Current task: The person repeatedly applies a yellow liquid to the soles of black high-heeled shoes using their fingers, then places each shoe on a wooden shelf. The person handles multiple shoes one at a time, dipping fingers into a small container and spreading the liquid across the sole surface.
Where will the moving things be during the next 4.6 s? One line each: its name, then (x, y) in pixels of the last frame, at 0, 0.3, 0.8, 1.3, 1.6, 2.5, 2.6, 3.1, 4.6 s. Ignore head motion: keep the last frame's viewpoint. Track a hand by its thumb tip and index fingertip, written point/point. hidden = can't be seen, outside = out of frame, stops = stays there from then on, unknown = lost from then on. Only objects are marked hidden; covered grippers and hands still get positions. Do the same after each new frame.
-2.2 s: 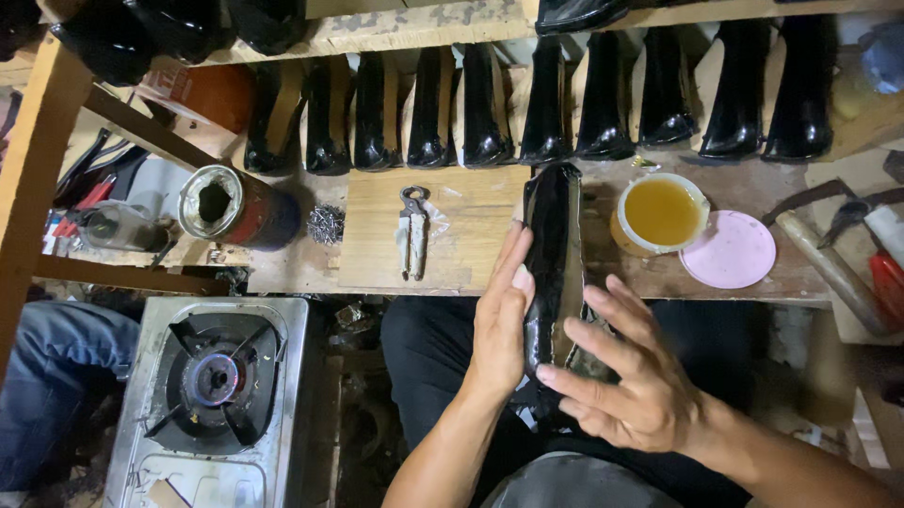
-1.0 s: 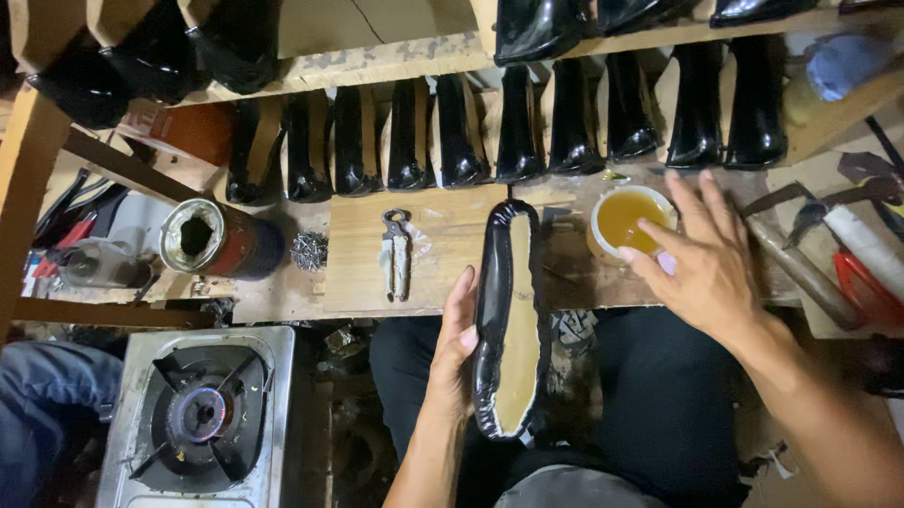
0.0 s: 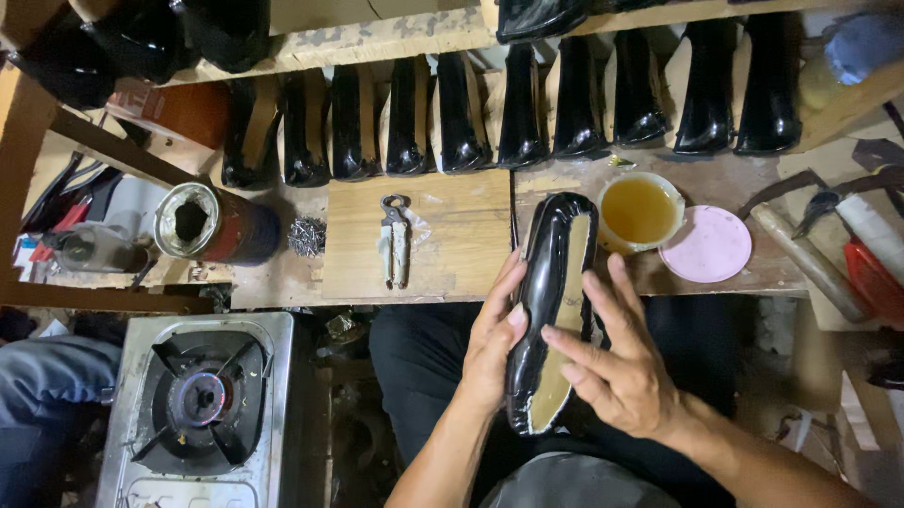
black glossy shoe on a last: (551, 313) (546, 307) (549, 309) (565, 342) (560, 353) (531, 349) (540, 352) (543, 352) (549, 350)
left hand: (520, 315)/(528, 267) (522, 310)/(523, 264) (523, 315)/(523, 266) (527, 347)/(548, 297) (522, 350)/(551, 306) (493, 332)/(519, 297) (505, 334)/(533, 297) (509, 340)/(535, 303) (523, 362)/(537, 315)
right hand: (566, 367)/(549, 332) (560, 377)/(544, 347) (556, 396)/(537, 375) (586, 357)/(567, 338) (602, 320)/(587, 301) (645, 292)/(637, 272) (584, 355)/(575, 302) (570, 383)/(550, 355) (612, 299)/(610, 275)

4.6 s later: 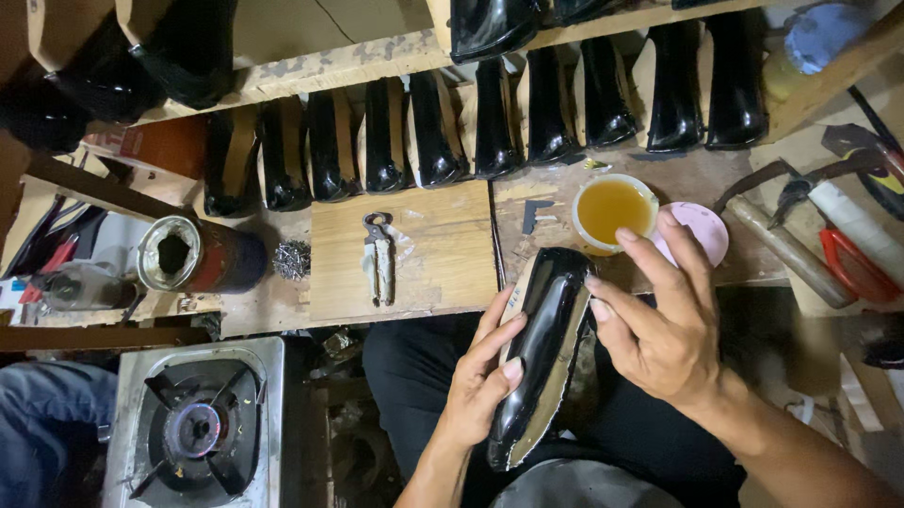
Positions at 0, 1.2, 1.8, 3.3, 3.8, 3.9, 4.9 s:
black glossy shoe on a last: (541, 356) (522, 371) (528, 369) (532, 308) (535, 302) (538, 301) (551, 304)
left hand: (516, 370)/(526, 321) (474, 371)/(503, 325) (482, 360)/(513, 315) (494, 300)/(508, 258) (497, 291)/(507, 256) (502, 290)/(511, 254) (517, 288)/(530, 256)
right hand: (596, 301)/(592, 278) (628, 299)/(617, 266) (602, 344)/(581, 316) (597, 259)/(613, 221) (600, 321)/(595, 305) (567, 409)/(548, 368) (553, 426)/(534, 398)

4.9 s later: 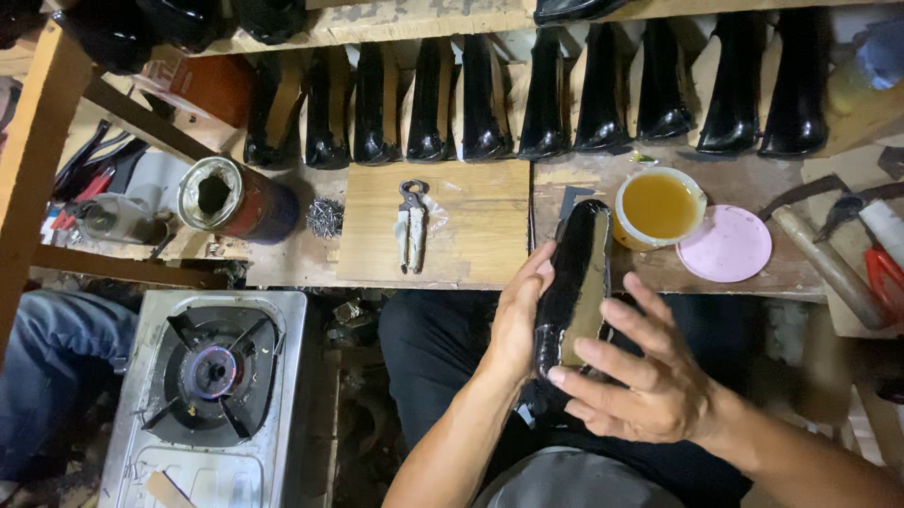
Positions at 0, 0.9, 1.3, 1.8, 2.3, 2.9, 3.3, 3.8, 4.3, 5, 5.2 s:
black glossy shoe on a last: (573, 294) (563, 297) (559, 301) (527, 351) (520, 329) (542, 221) (549, 226) (550, 234) (542, 244) (537, 296) (537, 296)
bunch of thin tan strips: (167, 491) (167, 491) (167, 491) (167, 491) (167, 491) (162, 480) (171, 480) (175, 490) (419, 357) (534, 324) (530, 294)
left hand: (543, 273)/(558, 244) (521, 271)/(554, 244) (514, 281)/(549, 249) (460, 294)/(535, 309) (335, 377)/(341, 361) (230, 423)/(215, 442) (215, 435)/(201, 458) (206, 465)/(199, 483) (442, 332)/(459, 292) (540, 319)/(545, 318) (523, 319)/(536, 317)
right hand: (567, 409)/(553, 379) (603, 359)/(589, 313) (570, 383)/(571, 318) (628, 379)/(623, 263) (614, 380)/(625, 277) (604, 288)/(661, 203) (614, 293)/(667, 213) (619, 297)/(662, 219) (614, 309)/(662, 232) (564, 303)/(571, 243) (559, 271)/(565, 221)

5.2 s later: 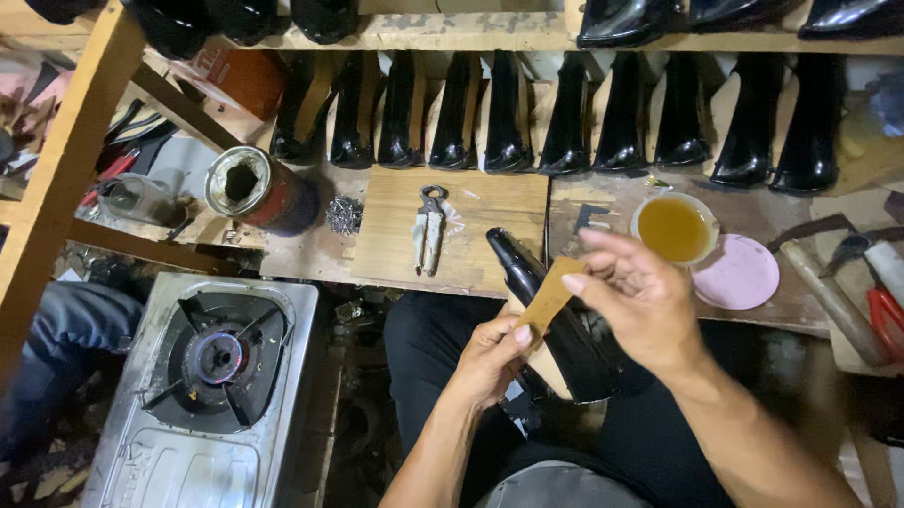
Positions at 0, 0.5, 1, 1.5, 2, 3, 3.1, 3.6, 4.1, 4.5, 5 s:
black glossy shoe on a last: (551, 316) (514, 318) (443, 354) (458, 332) (474, 325) (502, 263) (509, 263) (494, 282) (540, 330) (545, 345) (551, 345)
black glossy shoe's thin tan strip: hidden hidden hidden hidden hidden hidden hidden hidden (578, 368) (552, 365) (552, 363)
bunch of thin tan strips: (547, 303) (539, 224) (507, 240) (497, 254) (494, 211) (495, 211) (503, 217) (523, 227) stops
left hand: (528, 331)/(541, 330) (498, 334)/(507, 333) (414, 370)/(431, 373) (422, 352)/(444, 364) (440, 325)/(463, 324) (469, 262)/(486, 284) (474, 261)/(490, 280) (461, 292)/(492, 274) (504, 310)/(545, 286) (522, 319)/(563, 301) (520, 323)/(558, 302)
right hand: (570, 286)/(579, 238) (595, 204)/(640, 152) (550, 202)/(543, 177) (555, 224)/(542, 195) (538, 243)/(536, 206) (547, 249)/(536, 209) (556, 250)/(551, 206) (657, 247)/(675, 198) (639, 318)/(613, 247) (596, 313)/(573, 250) (584, 317)/(572, 259)

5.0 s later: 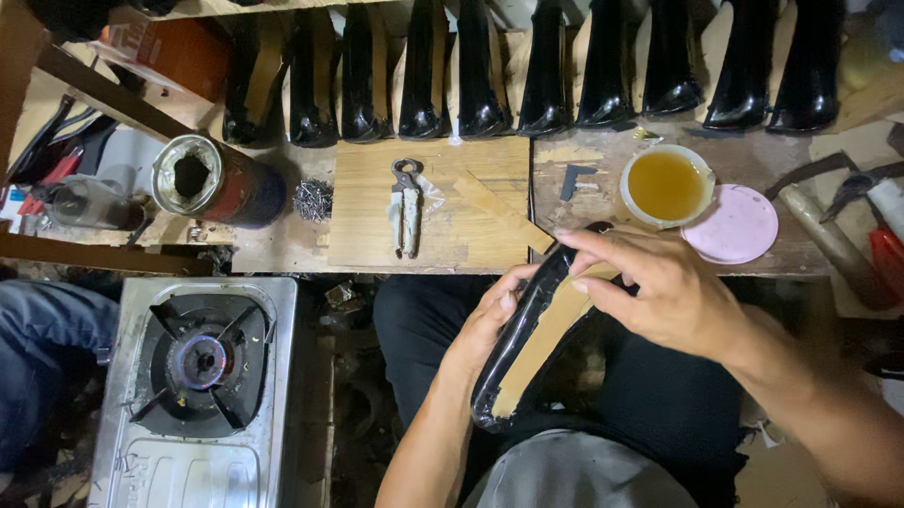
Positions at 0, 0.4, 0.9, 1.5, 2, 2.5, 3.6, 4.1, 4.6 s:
black glossy shoe on a last: (542, 329) (550, 328) (539, 301) (525, 311) (550, 305) (551, 297) (555, 303) (553, 325) (540, 269)
black glossy shoe's thin tan strip: (548, 339) (550, 342) (544, 311) (527, 319) (549, 314) (552, 301) (563, 296) (565, 319) (555, 273)
left hand: (512, 298)/(551, 271) (507, 311)/(546, 270) (497, 283)/(522, 246) (482, 292)/(517, 255) (502, 278)/(546, 244) (505, 265)/(542, 237) (518, 276)/(544, 252) (525, 285)/(556, 274) (467, 317)/(500, 289)
right hand: (578, 288)/(561, 228) (584, 276)/(637, 171) (541, 359)/(603, 247) (638, 228)/(670, 180) (669, 261)/(640, 249) (558, 395)/(535, 365) (563, 374)/(545, 329) (639, 259)/(630, 210) (662, 235)/(676, 155)

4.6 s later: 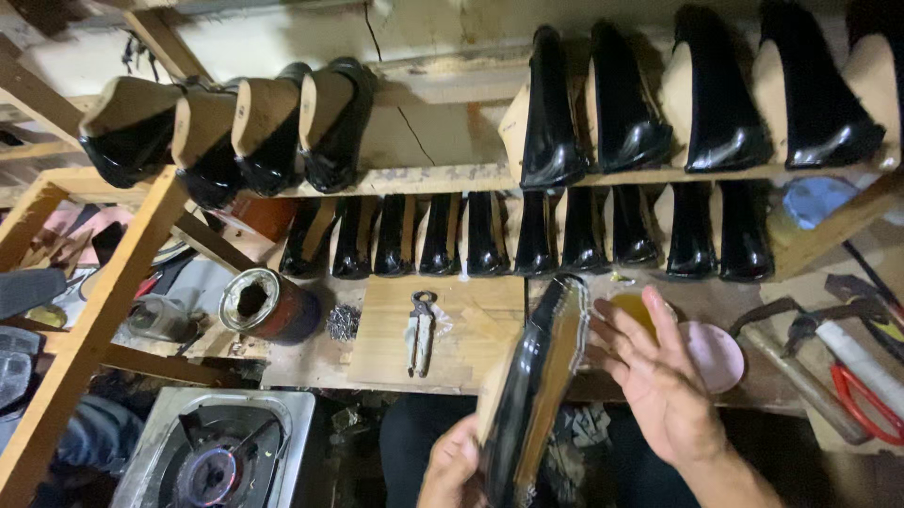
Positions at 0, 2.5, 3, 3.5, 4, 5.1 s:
black glossy shoe on a last: (537, 392) (471, 129) stops
black glossy shoe on a last: (335, 124) (335, 124) (335, 124) (327, 127) (432, 352) (514, 427)
right hand: (640, 363)/(646, 295) (516, 347)/(521, 312) (517, 342)/(518, 313) (521, 347)/(517, 326) (519, 351)/(514, 330) (620, 362)/(637, 323)

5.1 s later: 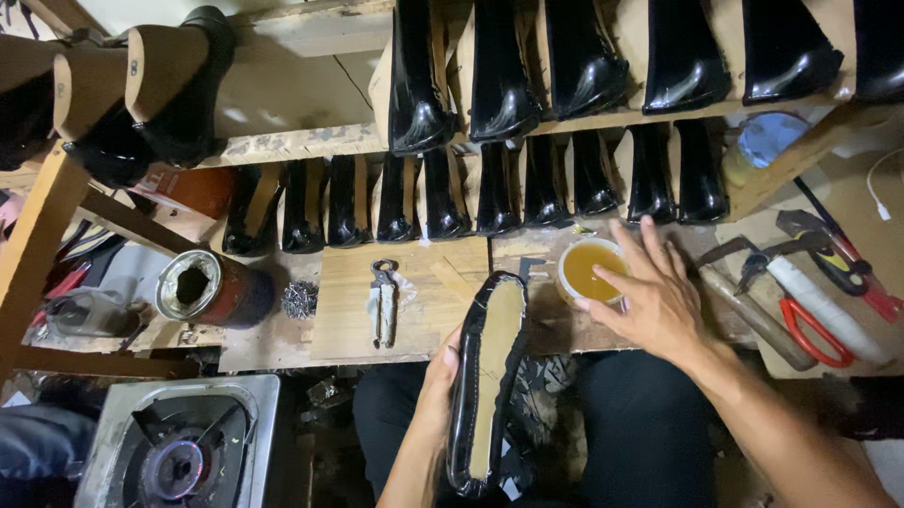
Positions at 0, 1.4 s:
black glossy shoe on a last: (487, 384) (540, 377)
left hand: (445, 347)/(482, 317) (508, 346)/(531, 315)
right hand: (587, 311)/(601, 272) (543, 441)/(518, 421)

